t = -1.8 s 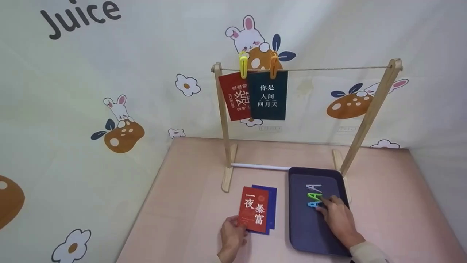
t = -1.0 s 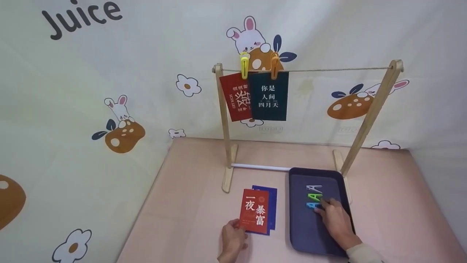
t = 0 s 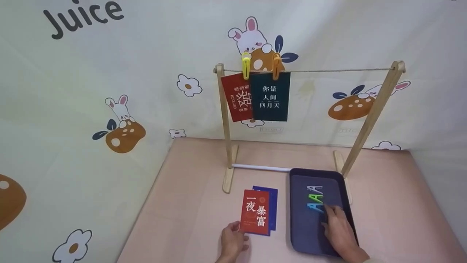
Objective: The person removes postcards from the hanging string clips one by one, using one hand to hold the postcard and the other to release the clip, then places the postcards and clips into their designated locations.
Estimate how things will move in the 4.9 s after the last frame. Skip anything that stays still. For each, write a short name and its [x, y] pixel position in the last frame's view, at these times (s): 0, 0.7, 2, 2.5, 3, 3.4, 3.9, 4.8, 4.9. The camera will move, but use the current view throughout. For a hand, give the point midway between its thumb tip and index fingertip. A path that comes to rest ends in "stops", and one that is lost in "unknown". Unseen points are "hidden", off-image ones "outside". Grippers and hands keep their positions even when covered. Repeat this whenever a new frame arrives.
left hand: [237, 227] [235, 230] [245, 184] [252, 168] [259, 148] [257, 131] [257, 115] [256, 119] [255, 120]
right hand: [323, 216] [315, 220] [292, 178] [284, 155] [277, 142] [269, 106] [264, 63] [269, 59] [270, 60]

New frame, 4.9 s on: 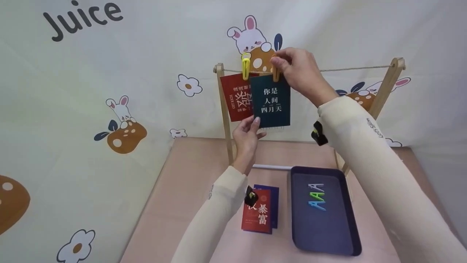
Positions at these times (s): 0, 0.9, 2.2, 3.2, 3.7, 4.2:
dark green postcard: [271, 101] [274, 104] [279, 127] [259, 154] [261, 174] [266, 192]
orange clip: [276, 69] [281, 60] [301, 76] [300, 137] [298, 170] [298, 196]
left hand: [256, 119] [257, 122] [259, 147] [243, 173] [246, 192] [252, 206]
right hand: [269, 59] [277, 49] [301, 70] [304, 135] [302, 170] [300, 197]

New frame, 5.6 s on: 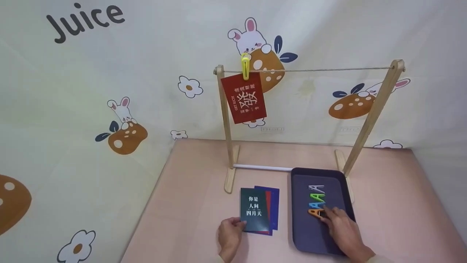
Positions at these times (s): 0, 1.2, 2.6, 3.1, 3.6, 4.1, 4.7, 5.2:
left hand: [240, 223] [235, 222] [229, 196] [232, 158] [231, 127] [233, 120] [235, 117] [232, 120]
right hand: [320, 215] [321, 215] [308, 188] [293, 145] [269, 100] [250, 66] [245, 63] [240, 60]

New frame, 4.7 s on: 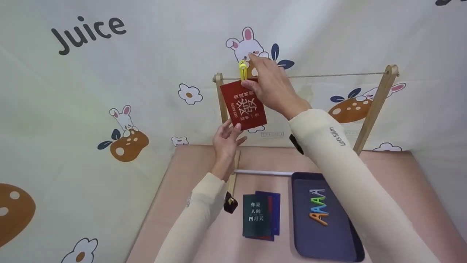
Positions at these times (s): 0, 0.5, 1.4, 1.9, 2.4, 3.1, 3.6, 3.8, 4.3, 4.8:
red postcard with large 發 character: [244, 104] [244, 107] [249, 108] [257, 115] [252, 131] [257, 157] [257, 171] [255, 174] [254, 196] [255, 214]
yellow clip: [244, 72] [243, 74] [245, 74] [252, 66] [271, 78] [288, 116] [296, 145] [298, 155] [310, 191] [318, 212]
left hand: [234, 123] [231, 126] [236, 127] [243, 135] [237, 150] [239, 176] [240, 189] [240, 193] [238, 213] [239, 228]
right hand: [243, 71] [238, 68] [240, 71] [248, 62] [267, 77] [289, 114] [298, 146] [301, 156] [313, 191] [323, 214]

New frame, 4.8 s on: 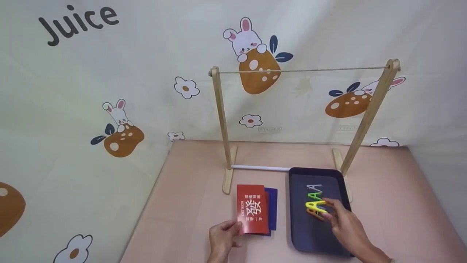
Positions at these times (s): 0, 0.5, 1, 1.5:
yellow clip: [316, 207] [316, 221] stops
right hand: [321, 209] [319, 223] stops

